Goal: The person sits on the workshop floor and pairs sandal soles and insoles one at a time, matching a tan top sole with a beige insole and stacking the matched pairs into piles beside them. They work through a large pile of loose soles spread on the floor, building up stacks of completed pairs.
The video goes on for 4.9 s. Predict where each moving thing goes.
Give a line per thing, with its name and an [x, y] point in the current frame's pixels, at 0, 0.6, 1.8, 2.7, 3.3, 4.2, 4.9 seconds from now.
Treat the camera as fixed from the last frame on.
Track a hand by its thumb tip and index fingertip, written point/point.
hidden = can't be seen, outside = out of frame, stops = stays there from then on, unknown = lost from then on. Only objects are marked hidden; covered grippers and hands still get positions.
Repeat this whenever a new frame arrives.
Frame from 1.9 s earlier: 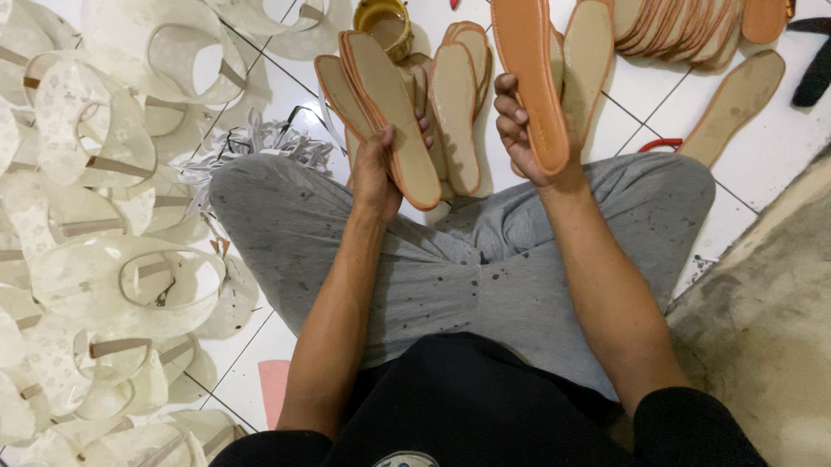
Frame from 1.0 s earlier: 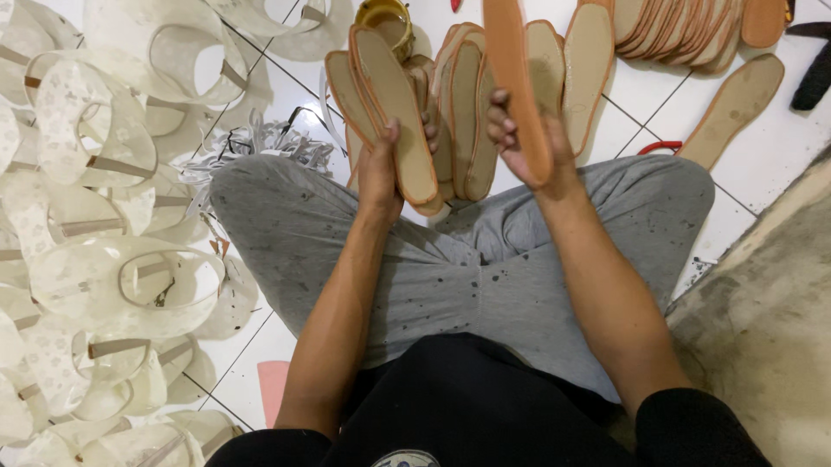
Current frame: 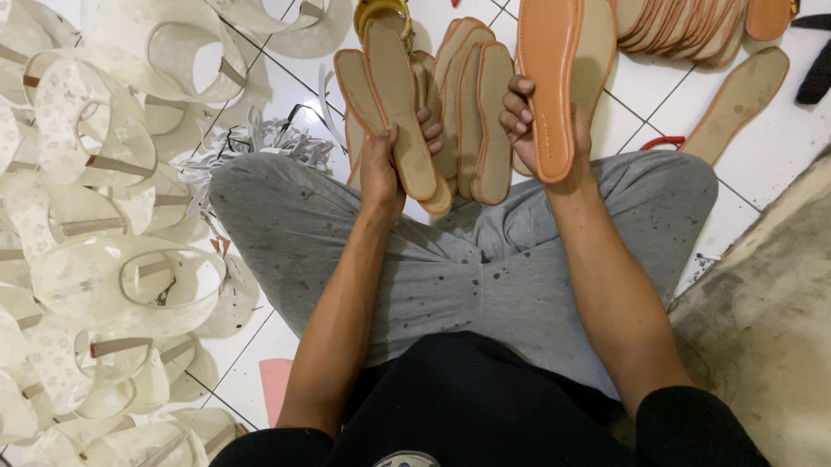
tan and beige insole: [549, 78] [465, 128] [465, 128] [465, 128] hidden hidden hidden
tan and beige insole: [399, 110] [421, 96] [532, 77] [514, 82] [558, 75] [465, 106] [453, 99]
tan and beige insole: [361, 104] [379, 110] [397, 137] [356, 154] [455, 116] [452, 143] [440, 116]
left hand: [391, 121]/[413, 107] [413, 131]/[406, 116] [398, 128]/[410, 121] [372, 127]/[391, 112] [433, 105]/[428, 92] [429, 136]/[408, 129] [448, 158]/[420, 131]
right hand: [550, 89]/[532, 80] [497, 110]/[517, 58] [537, 97]/[517, 93] [520, 109]/[522, 54] [557, 82]/[528, 61] [476, 150]/[507, 89] [463, 144]/[516, 77]

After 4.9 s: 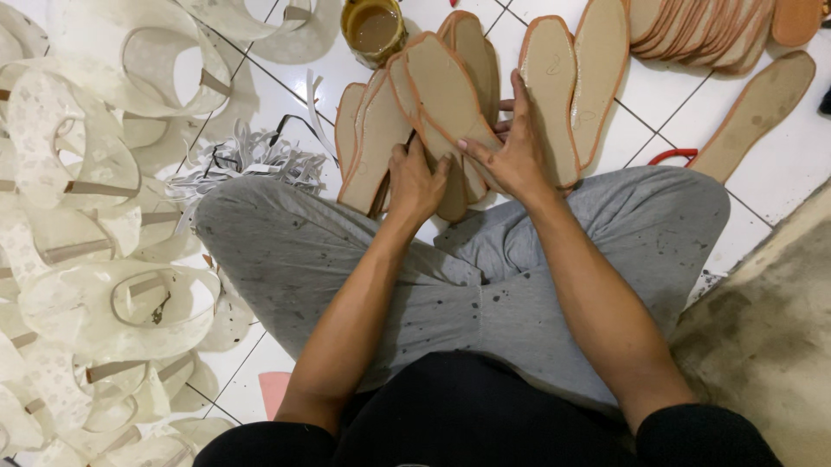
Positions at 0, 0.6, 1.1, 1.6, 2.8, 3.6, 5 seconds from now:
tan and beige insole: [452, 104] [480, 102] [480, 102] [480, 102] [467, 101] [454, 107] hidden
tan and beige insole: [431, 140] [431, 140] [431, 140] [431, 140] [418, 96] [407, 92] hidden
tan and beige insole: [552, 100] [540, 87] [541, 89] [538, 79] [529, 54] [476, 90] hidden
tan and beige insole: [600, 75] [600, 75] [590, 77] [569, 70] [550, 74] [491, 100] hidden
left hand: [446, 160]/[417, 131] [448, 148]/[421, 109] [454, 138]/[431, 103] [454, 138]/[433, 104] [448, 123]/[441, 92] [444, 116]/[443, 98] [431, 120]/[426, 104]
right hand: [462, 146]/[519, 75] [520, 119]/[563, 47] [548, 104]/[655, 35] [528, 118]/[633, 40] [505, 109]/[592, 47] [469, 140]/[525, 47] [519, 100]/[542, 54]

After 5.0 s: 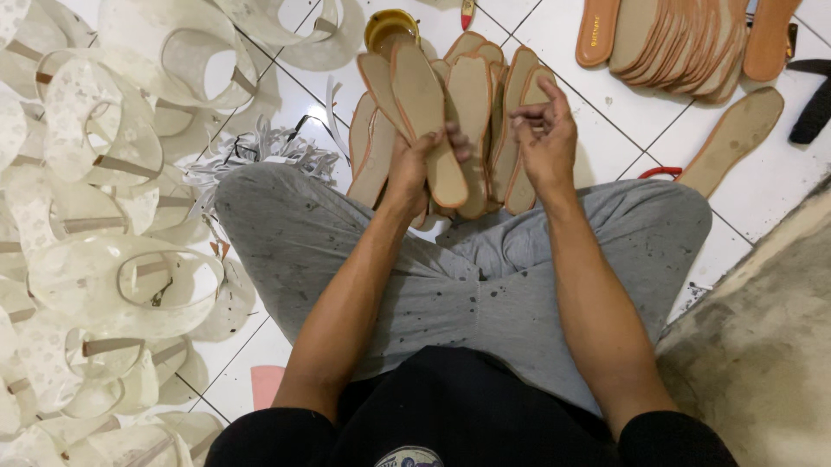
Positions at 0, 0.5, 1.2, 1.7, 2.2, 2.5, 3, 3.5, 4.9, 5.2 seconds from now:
bunch of tan-edged beige insoles: [415, 117] [393, 110] [430, 108] [409, 114] [435, 128] [425, 111] [435, 109] [451, 119] stops
tan and beige insole: [532, 130] [541, 118] [542, 114] [534, 100] [525, 104] [516, 110] [521, 112] [492, 120] hidden hidden
left hand: [439, 131]/[434, 117] [423, 123]/[414, 112] [439, 125]/[438, 108] [422, 138]/[443, 128] [422, 136]/[456, 139] [441, 130]/[449, 121] [455, 132]/[444, 120] [475, 153]/[466, 135] [478, 154]/[470, 135] [479, 152]/[473, 132]
right hand: [521, 121]/[542, 81] [468, 152]/[523, 78] [525, 132]/[587, 72] [548, 105]/[549, 57] [568, 102]/[553, 50] [518, 120]/[562, 60] [520, 109]/[568, 60] [493, 120]/[521, 72] [483, 123]/[523, 84] [484, 125]/[520, 87]

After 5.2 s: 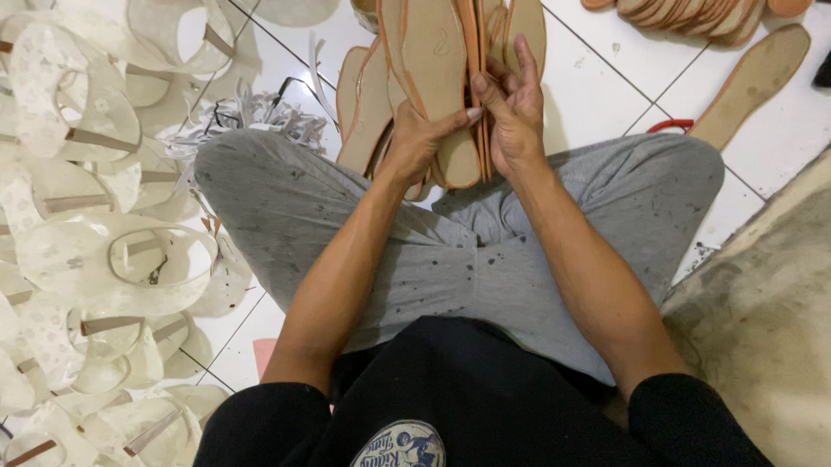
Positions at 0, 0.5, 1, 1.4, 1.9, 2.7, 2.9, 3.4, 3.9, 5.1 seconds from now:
bunch of tan-edged beige insoles: [448, 78] [447, 79] [454, 76] [453, 73] [410, 73] [430, 83] [436, 82] [475, 78] [467, 76] [402, 65]
left hand: [475, 112]/[469, 91] [474, 118]/[468, 98] [469, 126]/[465, 111] [461, 117]/[459, 102] [435, 76]/[455, 79] [452, 91]/[451, 86] [457, 88]/[458, 87] [479, 120]/[451, 53] [445, 88]/[456, 80] [401, 82]/[400, 65]
right hand: [481, 82]/[519, 38] [469, 93]/[520, 28] [441, 110]/[545, 19] [456, 93]/[546, 26] [502, 68]/[558, 6] [513, 83]/[587, 19] [508, 68]/[580, 17] [481, 81]/[545, 19] [484, 76]/[540, 26] [429, 117]/[470, 50]

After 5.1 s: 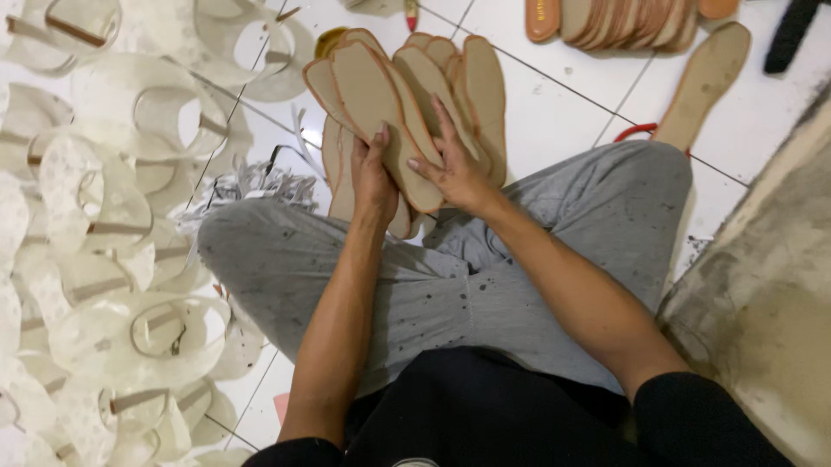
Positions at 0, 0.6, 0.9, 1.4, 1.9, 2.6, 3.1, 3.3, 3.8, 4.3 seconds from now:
bunch of tan-edged beige insoles: [379, 117] [518, 60] outside outside [246, 173] [233, 165] stops
left hand: [381, 132]/[379, 116] [440, 148]/[442, 129] [460, 146]/[461, 123] [501, 140]/[503, 114] [520, 127]/[517, 117] [499, 122]/[503, 103] [477, 147]/[479, 115] [526, 232]/[552, 196] [377, 171]/[398, 142] [359, 161]/[362, 148]
right hand: [411, 159]/[439, 93] [514, 89]/[566, 56] outside [401, 21]/outside [300, 148]/[246, 85] [584, 83]/[580, 50] [526, 94]/[519, 74] [521, 94]/[514, 74] [516, 99]/[509, 80] [511, 88]/[505, 70]

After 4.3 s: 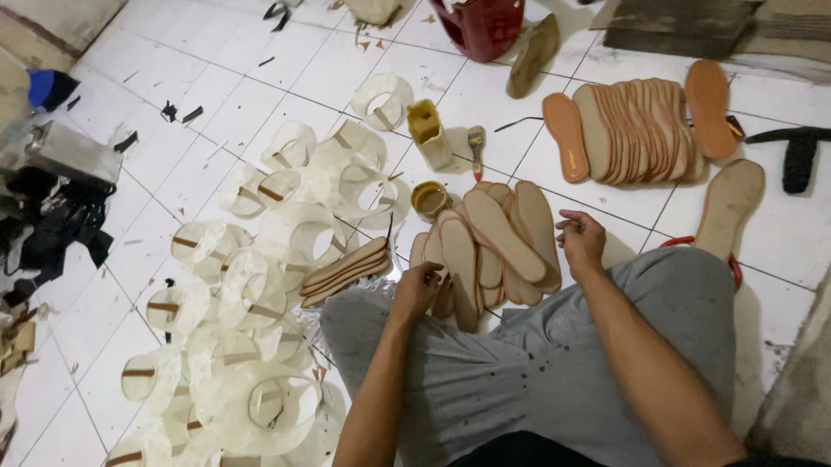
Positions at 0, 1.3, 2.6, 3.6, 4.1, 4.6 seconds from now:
left hand: [437, 275]/[440, 266] [432, 272]/[436, 267] [441, 240]/[445, 228] [459, 254]/[462, 241] [460, 246]/[462, 234] [466, 249]/[470, 236]
right hand: [564, 217]/[557, 205] [561, 217]/[557, 206] [566, 230]/[560, 213] [532, 263]/[535, 208] [535, 251]/[535, 208] [538, 247]/[542, 208]

